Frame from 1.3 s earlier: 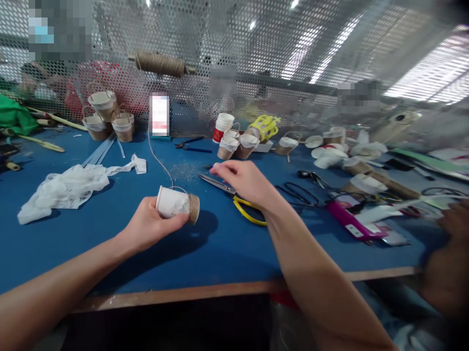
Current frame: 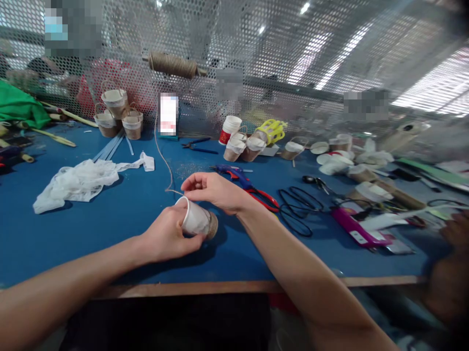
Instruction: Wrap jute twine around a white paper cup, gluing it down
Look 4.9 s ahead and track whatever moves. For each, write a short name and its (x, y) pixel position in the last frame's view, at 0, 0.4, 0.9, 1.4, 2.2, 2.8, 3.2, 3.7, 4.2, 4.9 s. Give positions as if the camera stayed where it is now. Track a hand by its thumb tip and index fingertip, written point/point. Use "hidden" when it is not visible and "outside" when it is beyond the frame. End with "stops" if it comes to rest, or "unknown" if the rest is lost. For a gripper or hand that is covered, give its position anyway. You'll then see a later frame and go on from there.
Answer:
white paper cup with twine-wrapped base: (198, 219) (194, 220) (190, 207) (188, 201) (185, 198) stops
blue hot glue gun: (236, 175) (236, 175) (235, 174) (247, 150) (253, 190) (251, 195) (250, 198) (250, 199) (251, 197) (252, 193)
strand of jute twine: (170, 175) (160, 187) (169, 169) (168, 163) stops
left hand: (200, 234)/(199, 238) (207, 229)/(205, 228) (202, 219)/(200, 213) (198, 215)/(195, 210) (193, 211)/(193, 207) (195, 209)/(194, 204) (196, 208)/(195, 204) (196, 207)/(196, 202) (195, 209)/(194, 203) (193, 210)/(194, 211)
right hand: (186, 196)/(183, 190) (176, 203)/(169, 200) (236, 173)/(239, 173) (238, 167)/(239, 167) (237, 205)/(260, 223) (238, 207)/(253, 221) (256, 207)/(239, 216) (256, 208)/(237, 217) unknown

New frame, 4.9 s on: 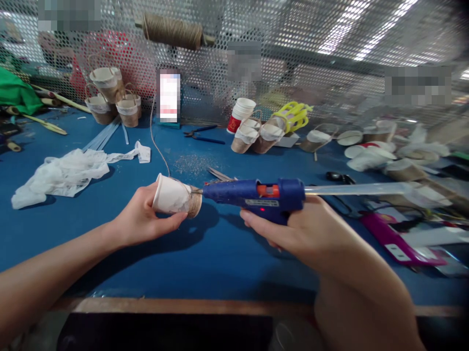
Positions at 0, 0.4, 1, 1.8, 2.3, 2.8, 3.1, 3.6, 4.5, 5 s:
right hand: (242, 210)/(258, 226) (240, 208)/(262, 226) (242, 210)/(258, 229) (243, 211)/(260, 230) (249, 222)/(255, 231) unknown

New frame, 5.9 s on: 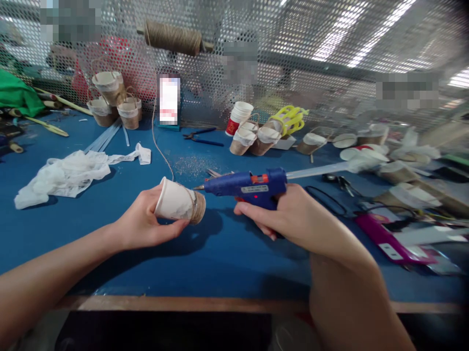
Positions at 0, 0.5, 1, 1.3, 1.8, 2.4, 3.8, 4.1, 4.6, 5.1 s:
white paper cup with twine-wrapped base: (180, 202) (180, 202) (190, 225) (193, 230) (187, 221) (185, 219) (187, 221) (189, 220) (193, 209) (183, 213)
blue hot glue gun: (251, 185) (249, 159) (253, 175) stops
strand of jute twine: (161, 155) (153, 154) (162, 164) (167, 179) (187, 173) (186, 175) (182, 180) (182, 178) (185, 169) (177, 175)
left hand: (187, 217)/(183, 220) (186, 219)/(187, 217) (194, 247)/(196, 249) (197, 253)/(199, 255) (196, 241)/(193, 235) (195, 227)/(180, 236) (188, 241)/(188, 249) (190, 240)/(196, 241) (194, 236)/(201, 220) (193, 210)/(195, 213)
right hand: (237, 206)/(256, 224) (247, 165)/(246, 169) (195, 172)/(181, 212) (197, 199)/(189, 204) (219, 204)/(212, 203) (202, 195)/(209, 198) (199, 193)/(207, 209) (202, 189)/(210, 205) (207, 183)/(213, 197) (198, 194)/(204, 204)

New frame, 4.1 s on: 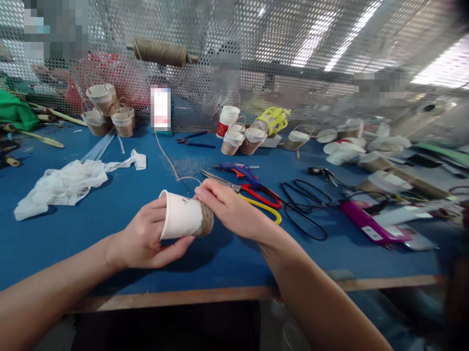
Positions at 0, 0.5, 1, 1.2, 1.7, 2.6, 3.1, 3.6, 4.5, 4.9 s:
white paper cup with twine-wrapped base: (186, 216) (189, 206) (180, 211) (181, 210) (182, 210) (184, 209) (182, 208) (184, 212) (178, 209) (175, 201)
blue hot glue gun: (242, 172) (242, 172) (242, 172) (242, 172) (242, 172) (242, 172) (242, 172) (242, 172) (238, 171) (241, 160)
strand of jute twine: (177, 178) (179, 170) (172, 176) (171, 175) (170, 175) (176, 173) (166, 171) (163, 169) (154, 159) (149, 156)
left hand: (188, 235)/(193, 235) (192, 232)/(198, 217) (190, 208)/(192, 210) (190, 210)/(192, 213) (190, 215)/(189, 222) (193, 202)/(191, 213) (190, 204)/(192, 207) (190, 212)/(188, 224) (184, 204)/(183, 218) (180, 198)/(178, 214)
right hand: (196, 188)/(204, 202) (200, 182)/(207, 194) (193, 193)/(199, 201) (193, 190)/(199, 200) (194, 188)/(199, 196) (193, 188)/(200, 196) (216, 166)/(213, 176) (198, 186)/(191, 196) (241, 172)/(242, 168) (244, 166)/(242, 166)

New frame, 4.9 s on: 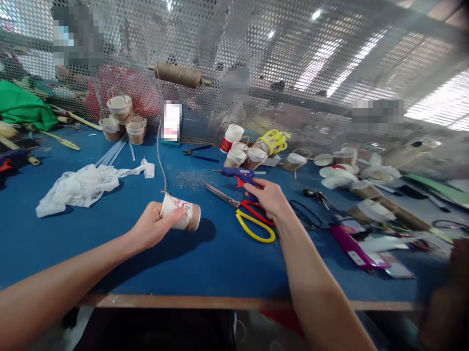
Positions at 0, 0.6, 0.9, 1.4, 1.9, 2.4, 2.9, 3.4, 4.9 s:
white paper cup with twine-wrapped base: (181, 213) (176, 196) (176, 194) (177, 196) (177, 196) (177, 196) (177, 196) (176, 196) (180, 200)
blue hot glue gun: (242, 177) (234, 194) (232, 201) (230, 204) (230, 203) (232, 201) stops
strand of jute twine: (162, 170) (162, 158) (164, 159) stops
left hand: (186, 211)/(183, 224) (180, 188)/(177, 205) (181, 190)/(180, 203) (183, 189)/(185, 199) (182, 193)/(181, 206) (181, 197)/(178, 212) (181, 196)/(179, 209) (180, 195)/(180, 208) (183, 201)/(175, 219)
right hand: (244, 184)/(243, 183) (219, 204)/(224, 212) (221, 210)/(221, 213) (221, 213)/(220, 215) (224, 211)/(220, 214) (221, 211)/(221, 213) (223, 208)/(221, 213) (231, 211)/(221, 216) (223, 210)/(224, 213)

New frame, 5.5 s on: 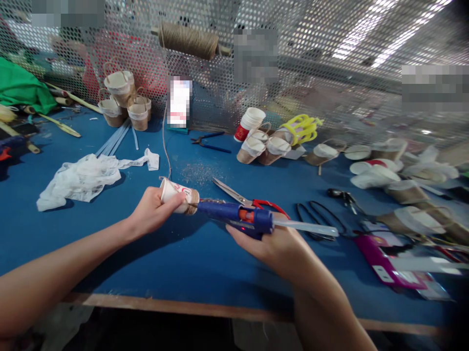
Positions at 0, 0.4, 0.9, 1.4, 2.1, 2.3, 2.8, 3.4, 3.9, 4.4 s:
white paper cup with twine-wrapped base: (180, 197) (184, 203) (180, 197) (180, 198) (184, 208) (192, 225) (190, 228) stops
blue hot glue gun: (241, 215) (243, 207) (243, 215) (255, 189) (240, 178) (246, 182) stops
strand of jute twine: (166, 154) (168, 156) (166, 154) (166, 154) (166, 160) (174, 176) (185, 177) (192, 173) stops
left hand: (185, 195)/(184, 209) (187, 207)/(178, 223) (184, 196)/(181, 211) (184, 197)/(177, 212) (186, 210)/(172, 226) (196, 233)/(176, 248) (195, 223)/(190, 239) (195, 222)/(196, 232) stops
right hand: (239, 222)/(228, 230) (231, 217)/(231, 220) (236, 223)/(230, 225) (242, 202)/(247, 203) (239, 176)/(239, 181) (197, 189)/(184, 205) (206, 192)/(204, 198) (209, 189)/(210, 193) stops

